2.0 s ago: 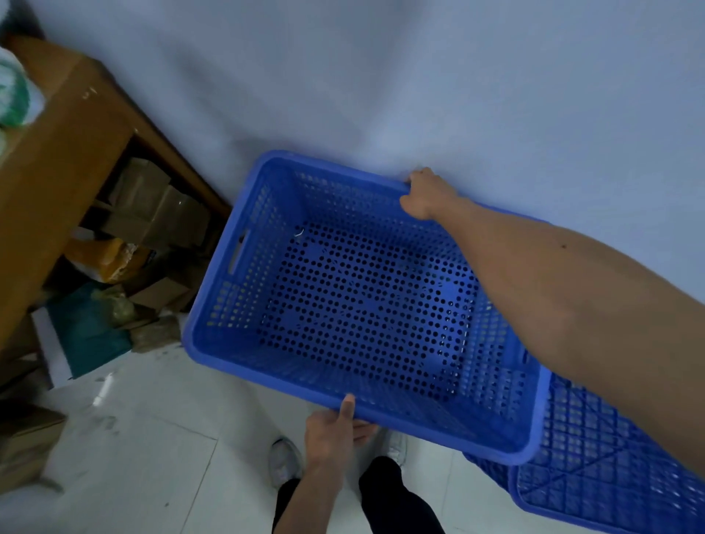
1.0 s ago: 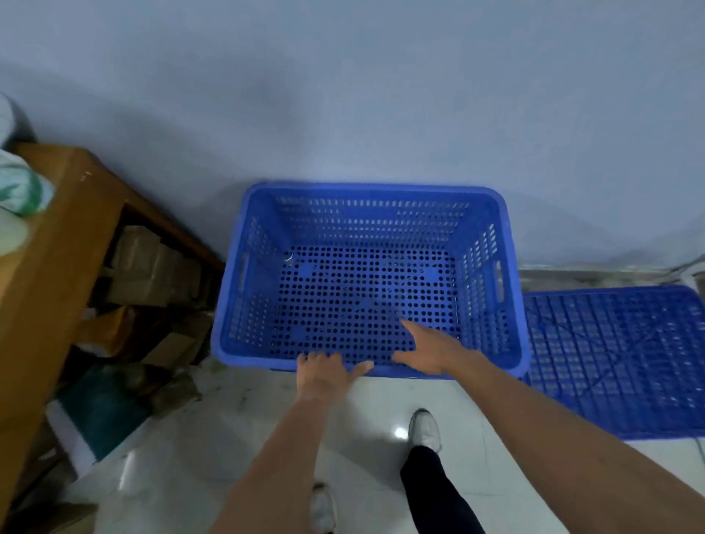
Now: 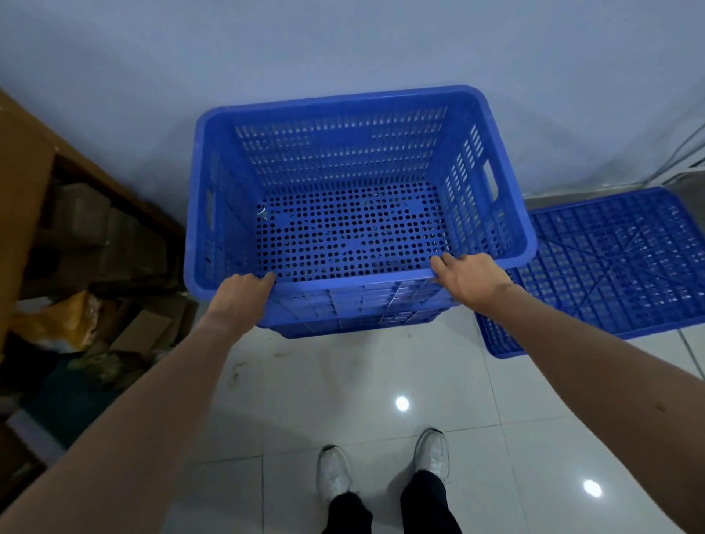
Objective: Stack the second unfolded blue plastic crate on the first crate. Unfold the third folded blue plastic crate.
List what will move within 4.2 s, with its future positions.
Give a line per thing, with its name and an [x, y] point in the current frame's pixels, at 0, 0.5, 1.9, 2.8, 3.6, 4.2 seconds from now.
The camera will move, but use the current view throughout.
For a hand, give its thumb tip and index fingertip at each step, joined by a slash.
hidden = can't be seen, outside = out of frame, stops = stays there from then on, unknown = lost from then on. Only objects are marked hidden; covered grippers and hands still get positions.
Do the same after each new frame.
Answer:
left hand: [256, 292]/[269, 269] [255, 295]/[265, 285] [274, 291]/[286, 272] [379, 356]/[385, 305] outside outside/[699, 246]
right hand: [433, 275]/[442, 264] [438, 274]/[448, 263] [448, 264]/[453, 245] [520, 422]/[527, 366] outside outside

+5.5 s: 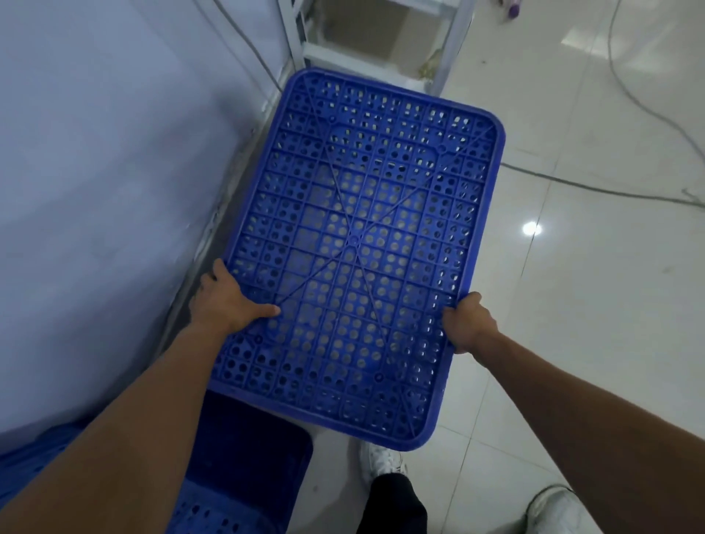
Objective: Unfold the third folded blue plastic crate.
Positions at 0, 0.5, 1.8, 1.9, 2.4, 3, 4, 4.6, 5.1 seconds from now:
blue perforated plastic crate: [352, 251] [423, 263] outside outside outside outside [565, 312] [586, 321] outside
left hand: [282, 310]/[215, 260] [330, 291]/[287, 283] [610, 397]/[561, 369] [611, 397]/[566, 371] [617, 389]/[552, 361] outside [437, 327]/[425, 330] [456, 336]/[454, 328] [595, 389]/[576, 367]
right hand: [448, 310]/[461, 308] [525, 324]/[535, 321] outside outside outside outside [673, 367]/outside [700, 364]/[662, 374] outside

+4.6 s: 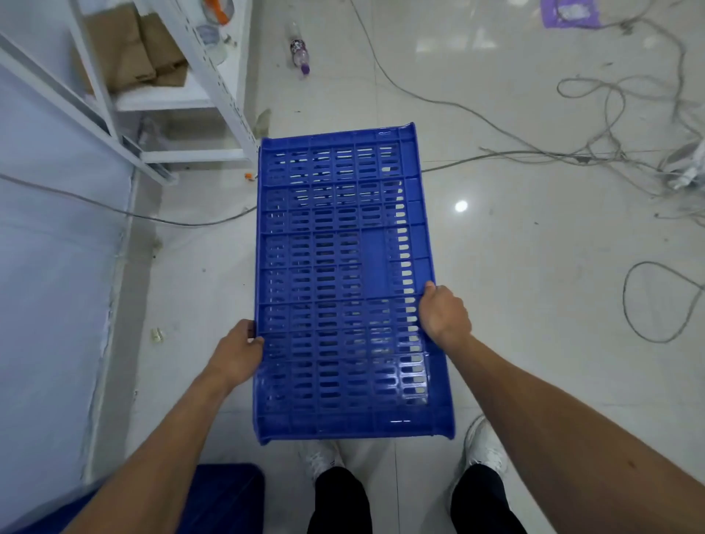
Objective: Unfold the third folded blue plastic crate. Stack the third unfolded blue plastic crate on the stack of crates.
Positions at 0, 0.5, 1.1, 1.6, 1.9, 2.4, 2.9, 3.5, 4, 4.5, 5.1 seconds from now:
blue perforated plastic crate: [347, 284] [448, 279] [409, 276] [353, 279] [339, 279] [312, 293] [309, 290] [317, 298] [364, 303] outside hidden
left hand: [263, 333]/[264, 327] [366, 329]/[363, 319] [325, 331]/[315, 327] [316, 311]/[329, 299] [262, 329]/[273, 317] [217, 351]/[225, 344] [222, 318]/[219, 316] [225, 311]/[227, 317] [186, 326]/[195, 332] unknown
right hand: [433, 282]/[433, 298] [545, 279]/[536, 302] [471, 258]/[466, 280] [321, 263]/[340, 277] [295, 284]/[307, 288] [377, 297]/[390, 294] [402, 264]/[418, 256] [414, 273]/[425, 268] [514, 243]/[528, 236] outside unknown

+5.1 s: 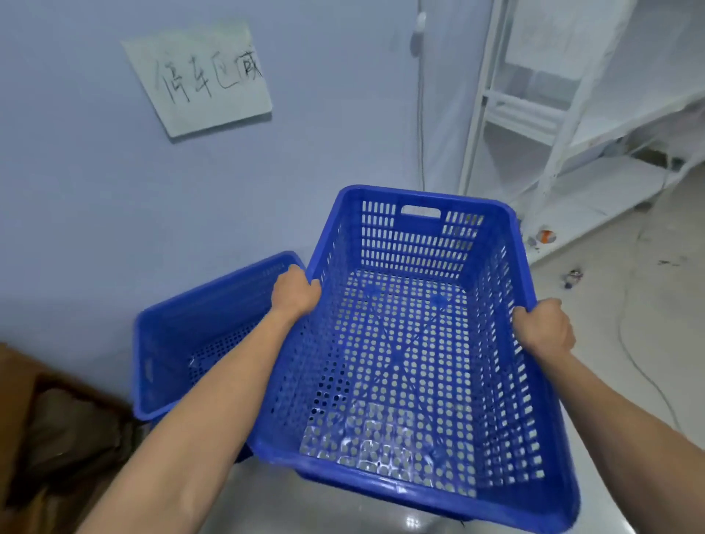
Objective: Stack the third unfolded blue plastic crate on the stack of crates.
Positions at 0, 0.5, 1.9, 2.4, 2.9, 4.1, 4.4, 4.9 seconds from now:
blue perforated plastic crate: [408, 352] [279, 365] [209, 300] [207, 291] [201, 280] [172, 285] [180, 275] [185, 276]
left hand: [312, 282]/[301, 288] [138, 324]/[129, 338] [122, 359]/[141, 361] [156, 329]/[154, 353] [158, 327]/[133, 331] [133, 341]/[121, 346] [148, 332]/[134, 336] [157, 331]/[141, 335]
right hand: [521, 309]/[542, 315] [382, 281]/[396, 277] [196, 219]/[201, 222] [191, 225]/[191, 218] [190, 251]/[192, 233] [223, 310]/[225, 301] [235, 293]/[236, 282] [245, 287]/[249, 276]

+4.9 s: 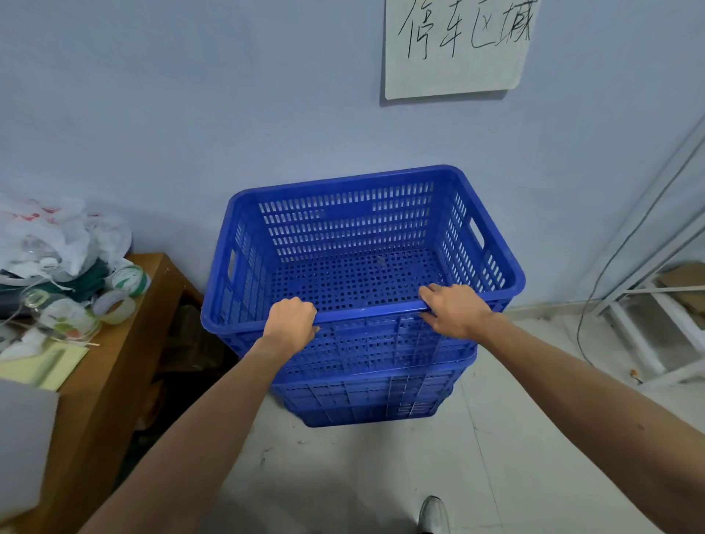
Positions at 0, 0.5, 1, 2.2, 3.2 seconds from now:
blue perforated plastic crate: [360, 275] [357, 279] [360, 277] [360, 276] [374, 285]
left hand: [314, 324]/[299, 323] [307, 326]/[294, 327] [312, 325]/[301, 324] [313, 325]/[298, 325] [337, 366]/[317, 309]
right hand: [420, 311]/[425, 296] [414, 318]/[420, 305] [419, 316]/[426, 305] [423, 315]/[422, 300] [415, 341]/[420, 301]

